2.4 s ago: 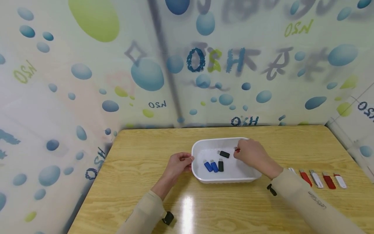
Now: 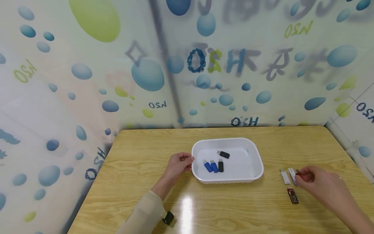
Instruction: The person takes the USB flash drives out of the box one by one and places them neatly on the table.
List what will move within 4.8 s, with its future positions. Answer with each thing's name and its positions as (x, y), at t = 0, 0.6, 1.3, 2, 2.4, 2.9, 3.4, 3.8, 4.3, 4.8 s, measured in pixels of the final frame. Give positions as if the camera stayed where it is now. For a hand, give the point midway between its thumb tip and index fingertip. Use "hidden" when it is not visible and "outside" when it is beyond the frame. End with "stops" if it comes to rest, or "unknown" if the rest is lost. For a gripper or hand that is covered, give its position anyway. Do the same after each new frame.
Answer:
red USB flash drive: (300, 174) (304, 186) (302, 192) (303, 192) (302, 192) (304, 198) (304, 198) hidden hidden hidden
right hand: (295, 177) (298, 190) (297, 194) (299, 195) (301, 195) (299, 176) (272, 161) (253, 151) (236, 148) (224, 147)

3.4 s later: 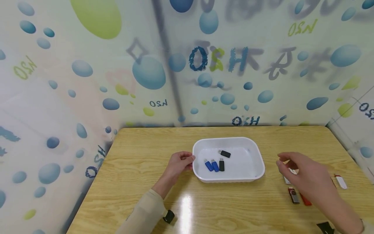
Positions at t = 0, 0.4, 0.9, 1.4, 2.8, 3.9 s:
right hand: (274, 161) (254, 151) (238, 147) (226, 147) (219, 154) (222, 155)

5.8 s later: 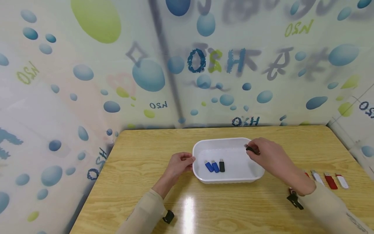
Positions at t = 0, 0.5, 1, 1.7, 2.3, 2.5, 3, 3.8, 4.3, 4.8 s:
black USB flash drive: (252, 150) (259, 151) (270, 151) (296, 159) (312, 170) (314, 174) (316, 184) (317, 193) stops
right hand: (246, 152) (254, 153) (265, 154) (289, 162) (308, 172) (311, 175) (312, 184) (313, 199) stops

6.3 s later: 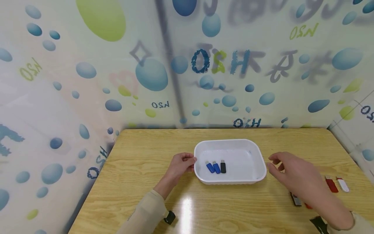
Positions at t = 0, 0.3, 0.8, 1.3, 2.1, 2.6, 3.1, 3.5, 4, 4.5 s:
black USB flash drive: (223, 167) (223, 167) (223, 167) (223, 167) (222, 167) (223, 165) (227, 159) (240, 155) (255, 155) (276, 159)
right hand: (264, 163) (245, 162) (228, 159) (220, 161) (220, 167) (221, 167) (225, 163) (237, 159) (253, 160) (272, 164)

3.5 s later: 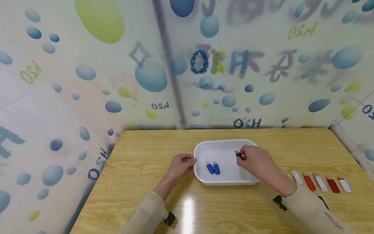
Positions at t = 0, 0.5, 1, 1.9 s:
black USB flash drive: (240, 155) (255, 156) (276, 160) (316, 169)
right hand: (237, 160) (252, 161) (272, 164) (315, 173)

